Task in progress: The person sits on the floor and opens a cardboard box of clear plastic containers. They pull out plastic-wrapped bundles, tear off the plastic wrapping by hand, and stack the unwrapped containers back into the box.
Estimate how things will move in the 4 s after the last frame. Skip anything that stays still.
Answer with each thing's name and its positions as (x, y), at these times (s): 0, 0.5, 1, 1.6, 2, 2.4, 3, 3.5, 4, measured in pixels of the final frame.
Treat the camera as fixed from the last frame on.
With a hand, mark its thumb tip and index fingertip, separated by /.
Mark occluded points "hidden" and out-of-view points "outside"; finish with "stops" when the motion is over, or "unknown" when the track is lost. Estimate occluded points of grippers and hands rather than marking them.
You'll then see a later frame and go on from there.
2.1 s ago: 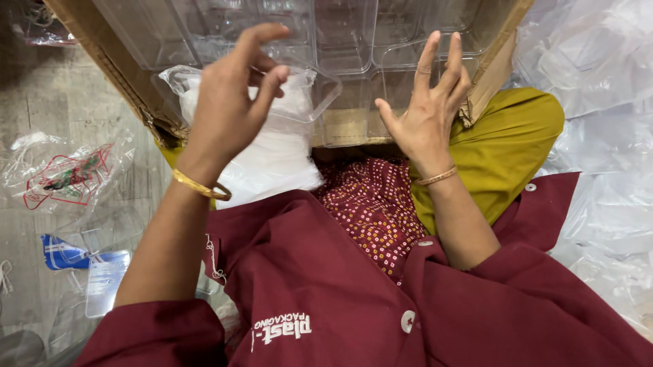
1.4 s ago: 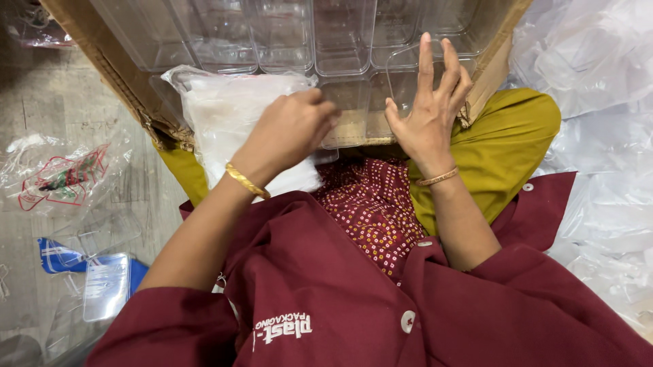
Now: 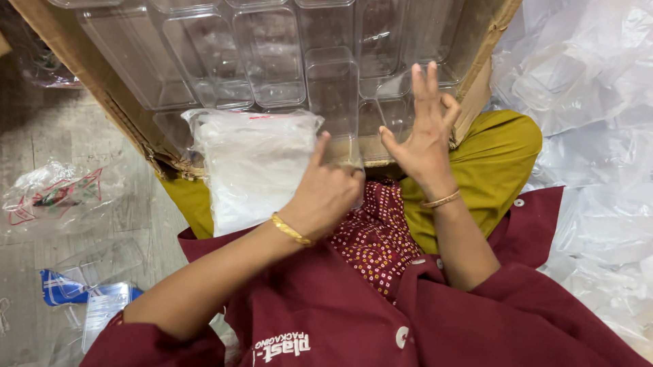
clear plastic container: (333, 107) (327, 142) (347, 119) (342, 119) (341, 115) (336, 117) (336, 116) (342, 137) (349, 155)
clear plastic lid: (408, 107) (423, 107) (434, 87) (358, 117) (348, 114) (342, 117) (343, 112) (339, 110) (342, 115)
left hand: (351, 188)/(350, 185) (278, 120)/(278, 127) (332, 143)/(286, 65) (368, 171)/(339, 64) (365, 171)/(343, 68) (349, 172)/(341, 71) (350, 170)/(341, 71) (342, 147)/(354, 101) (346, 114)/(346, 93)
right hand: (383, 133)/(418, 67) (402, 121)/(444, 56) (436, 102)/(442, 54) (349, 163)/(366, 79) (349, 166)/(362, 79) (343, 165)/(358, 78) (345, 168)/(357, 76) (358, 167)/(355, 95) (365, 148)/(353, 98)

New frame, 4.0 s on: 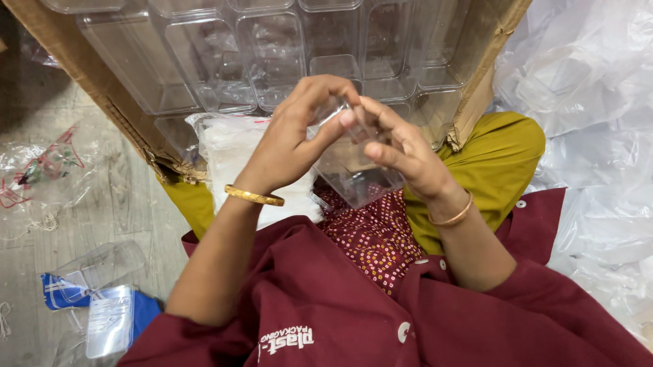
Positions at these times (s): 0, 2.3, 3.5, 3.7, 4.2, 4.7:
clear plastic container: (354, 158) (388, 44) (389, 50) stops
clear plastic lid: (347, 117) hidden (394, 5) stops
clear plastic lid: hidden (314, 210) (358, 152) (370, 138) (357, 148) (340, 154)
clear plastic container: hidden hidden (336, 125) (340, 139) (326, 150) (325, 155)
left hand: (351, 118)/(351, 96) (400, 1)/outside (342, 175)/(328, 92) (347, 181)/(330, 94) (349, 199)/(329, 102) (349, 203)/(331, 108)
right hand: (370, 151)/(357, 99) (329, 225)/(318, 206) (372, 174)/(380, 122) (369, 182)/(383, 99) (364, 199)/(365, 115) (366, 208)/(360, 123)

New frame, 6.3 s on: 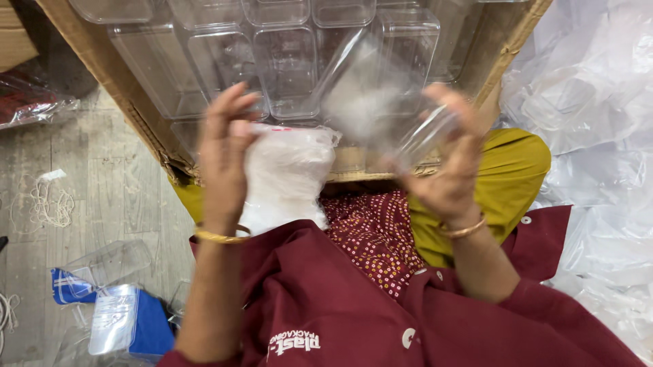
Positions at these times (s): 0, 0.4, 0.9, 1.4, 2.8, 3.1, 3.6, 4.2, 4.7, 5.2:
clear plastic lid: (426, 138) (429, 2) hidden hidden hidden hidden hidden hidden outside outside
clear plastic container: (380, 100) (423, 25) (404, 47) hidden (468, 53) (471, 39) (473, 34) (476, 29) (467, 46) (456, 66)
clear plastic lid: (188, 298) (188, 298) hidden hidden (122, 197) (292, 180) (320, 176) (301, 174) stops
left hand: (240, 124)/(239, 95) (190, 243)/(173, 226) (209, 263)/(214, 251) (235, 317)/(233, 310) (86, 204)/(85, 203) (264, 203)/(263, 189) (245, 187)/(258, 177) (231, 183)/(243, 174) stops
right hand: (383, 160)/(454, 98) (402, 35)/outside (419, 47)/(423, 7) (465, 80)/(455, 67) (473, 68)/(508, 26) (488, 27)/outside unknown

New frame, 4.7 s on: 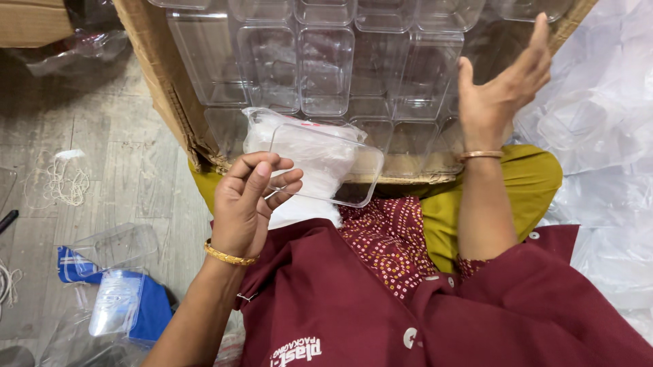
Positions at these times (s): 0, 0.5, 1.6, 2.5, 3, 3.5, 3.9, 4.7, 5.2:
clear plastic lid: (531, 8) (533, 17) hidden (516, 15) (516, 15) (516, 15) (516, 15) (516, 15) hidden
clear plastic container: (500, 56) (487, 74) (499, 63) stops
clear plastic lid: (325, 165) (324, 165) (340, 172) (364, 125) (378, 158) (443, 128) (455, 129) (371, 147) (385, 149)
clear plastic container: hidden hidden (481, 142) (351, 110) (328, 138) (221, 109) (222, 120) (326, 148) (341, 157)
left hand: (262, 165)/(273, 159) (262, 163)/(273, 159) (285, 156)/(295, 152) (342, 131)/(347, 84) (286, 151)/(338, 117) (172, 129)/(224, 81) (167, 139)/(195, 89) (311, 143)/(294, 98) (317, 146)/(312, 106)
right hand: (462, 71)/(540, 19) (495, 84)/(549, 22) (478, 116)/(500, 78) (383, 126)/(393, 75) (374, 142)/(361, 113) (471, 99)/(470, 91) (477, 102)/(473, 92) (378, 149)/(368, 110) (379, 171)/(409, 100)

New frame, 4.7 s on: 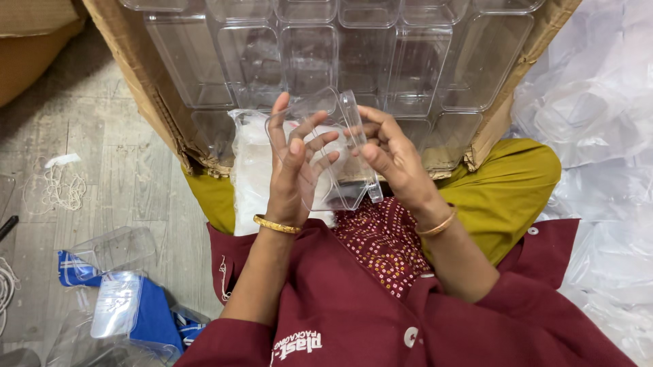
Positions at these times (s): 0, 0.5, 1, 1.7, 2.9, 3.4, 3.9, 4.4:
clear plastic lid: (361, 146) (375, 147) (371, 152) (376, 167) (375, 178) (381, 195) (401, 175) (408, 175)
clear plastic container: (314, 148) (330, 156) (334, 155) (342, 166) (346, 180) (354, 198) (370, 177) (375, 177)
left hand: (297, 144)/(282, 98) (304, 147)/(301, 104) (314, 153)/(305, 100) (323, 176)/(314, 119) (377, 212)/(376, 145) (373, 200)/(379, 147) (386, 253)/(416, 163) (400, 235)/(423, 188)
right hand: (367, 147)/(359, 108) (369, 171)/(398, 97) (362, 183)/(389, 107) (365, 207)/(381, 131) (373, 219)/(382, 134) (384, 209)/(381, 135) (405, 162)/(398, 111) (412, 162)/(404, 108)

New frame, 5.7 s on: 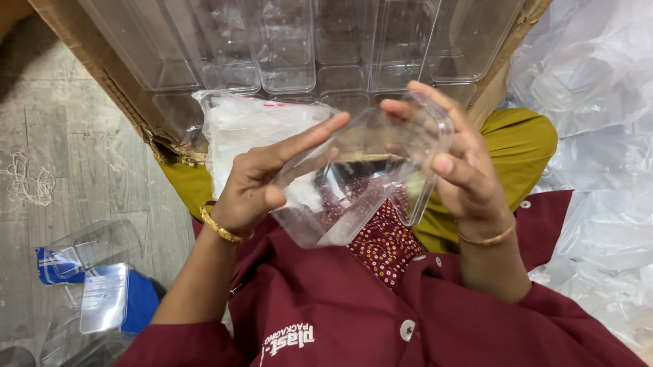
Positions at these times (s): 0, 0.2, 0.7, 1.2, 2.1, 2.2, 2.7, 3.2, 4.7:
clear plastic lid: (426, 158) (414, 159) (395, 157) (379, 150) (380, 164) (379, 163) (374, 161) (382, 186) (375, 222)
clear plastic container: (347, 183) (344, 144) (346, 135) (348, 153) (361, 166) (361, 167) (361, 166) (359, 206) (326, 245)
left hand: (286, 196)/(326, 124) (280, 129)/(296, 102) (359, 200)/(360, 119) (370, 212)/(361, 100) (381, 221)/(382, 110) (382, 226)/(383, 112) (383, 217)/(378, 108) (314, 125)/(355, 128) (309, 157)/(340, 190)
right hand: (441, 161)/(413, 88) (414, 159)/(408, 90) (405, 141)/(401, 94) (377, 193)/(402, 97) (385, 211)/(394, 123) (386, 212)/(396, 123) (382, 209)/(389, 120) (441, 239)/(406, 189) (393, 236)/(365, 187)

